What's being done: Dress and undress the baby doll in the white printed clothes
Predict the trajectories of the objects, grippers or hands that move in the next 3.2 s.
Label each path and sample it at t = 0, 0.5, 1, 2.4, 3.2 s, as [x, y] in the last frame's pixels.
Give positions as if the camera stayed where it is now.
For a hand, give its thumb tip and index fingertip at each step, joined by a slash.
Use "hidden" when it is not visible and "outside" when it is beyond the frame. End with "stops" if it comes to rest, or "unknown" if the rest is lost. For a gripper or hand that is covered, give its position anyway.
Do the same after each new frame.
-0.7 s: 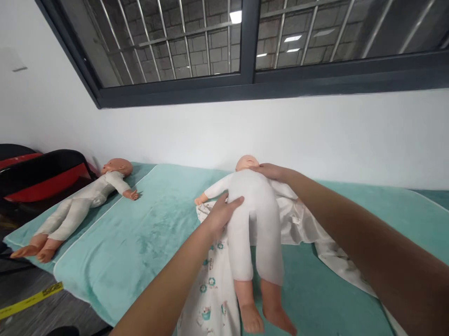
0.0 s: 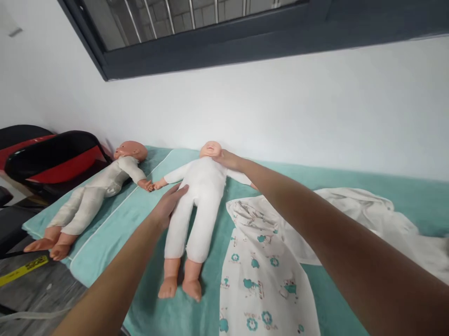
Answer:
white baby pants with teal print: [261, 275] [262, 313] outside outside outside
plain-looking white baby top: [298, 241] [337, 238] hidden outside outside
left hand: [191, 186]/[193, 184] [238, 262]/[266, 239] [363, 268]/[326, 274] outside/[283, 328] outside
right hand: [208, 158]/[208, 156] [306, 209]/[312, 206] [434, 230]/[443, 248] outside/[354, 286] unknown

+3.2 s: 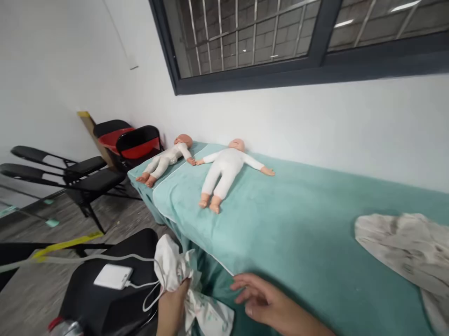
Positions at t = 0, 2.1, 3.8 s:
white long-sleeved baby wrap shirt: [393, 241] [404, 244] [371, 223]
white baby garment with olive print: [434, 285] [434, 285] [414, 293]
left hand: [188, 276]/[182, 265] [256, 295]/[267, 285] [349, 217]/[356, 224]
right hand: [247, 314]/[233, 284] [428, 256]/[442, 248] [399, 209]/[393, 203]

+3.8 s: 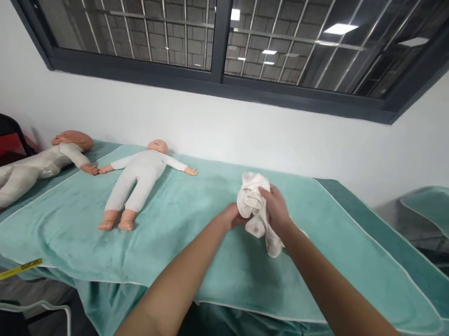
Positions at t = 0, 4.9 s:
white long-sleeved baby wrap shirt: [253, 198] [215, 214]
white baby garment with olive print: [270, 235] [291, 226]

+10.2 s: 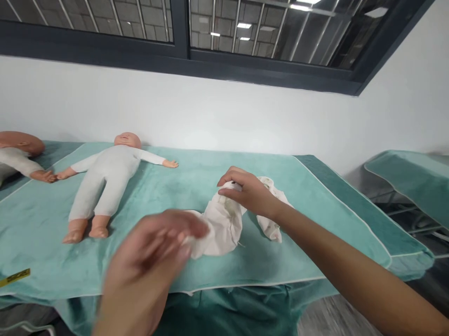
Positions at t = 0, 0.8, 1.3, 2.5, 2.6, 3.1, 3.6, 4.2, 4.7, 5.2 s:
white long-sleeved baby wrap shirt: [219, 224] [203, 182] [202, 171] [208, 195] [202, 194] [197, 195] [202, 198] [199, 191] stops
left hand: [182, 236]/[185, 220] [202, 169]/[194, 168] [181, 157]/[177, 154] [173, 177]/[173, 176] [155, 172]/[162, 166] [138, 167]/[138, 162] [159, 170]/[154, 170] [190, 182]/[190, 174] [189, 183]/[191, 180] [185, 180]/[187, 174]
right hand: [220, 191]/[218, 190] [218, 137]/[212, 137] [242, 134]/[232, 127] [232, 167]/[225, 167] [233, 172]/[229, 171] [251, 172]/[245, 171] [234, 174]/[235, 173] [208, 180]/[209, 176] [208, 181]/[214, 166] [211, 178]/[213, 171]

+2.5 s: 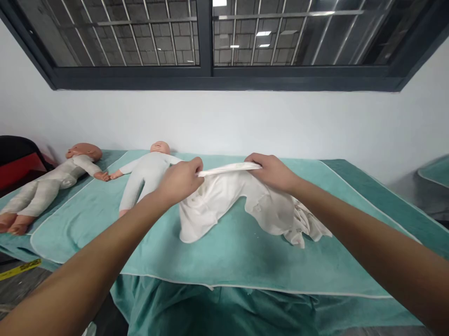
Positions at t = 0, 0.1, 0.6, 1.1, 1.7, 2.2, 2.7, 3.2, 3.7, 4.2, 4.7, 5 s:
white long-sleeved baby wrap shirt: [230, 191] [225, 191] [220, 193] [224, 200] [221, 196] [222, 193] [222, 195] [221, 191] [222, 190] [221, 192] [221, 192] [215, 189]
left hand: [200, 177]/[200, 176] [186, 172]/[191, 168] [173, 168]/[173, 165] [186, 172]/[182, 172] [212, 184]/[212, 177] [211, 185]/[213, 182] [208, 182]/[209, 177] [209, 180]/[209, 170] [205, 180]/[209, 167] [211, 178]/[209, 170] [211, 179]/[211, 174] [179, 186]/[184, 176]
right hand: [251, 170]/[245, 169] [253, 174]/[248, 173] [271, 175]/[265, 174] [253, 178]/[255, 177] [228, 183]/[229, 179] [228, 184]/[234, 170] [231, 181]/[233, 175] [225, 181]/[234, 167] [233, 180]/[234, 170] [226, 179]/[233, 172] [230, 182]/[225, 175] [219, 184]/[218, 178]

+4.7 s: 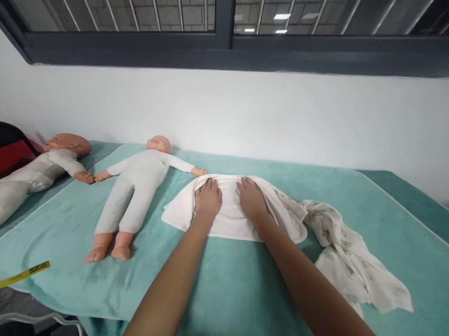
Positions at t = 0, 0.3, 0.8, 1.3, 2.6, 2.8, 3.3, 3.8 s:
left hand: [219, 191]/[219, 183] [177, 203]/[184, 189] [170, 203]/[171, 203] [163, 205]/[160, 200] [215, 223]/[218, 213] [213, 222]/[217, 215] stops
right hand: [243, 195]/[236, 185] [229, 198]/[227, 189] [225, 203]/[227, 191] [219, 206]/[206, 195] [228, 201]/[225, 194] [285, 198]/[285, 192] [298, 190]/[301, 192] [303, 186]/[302, 187]

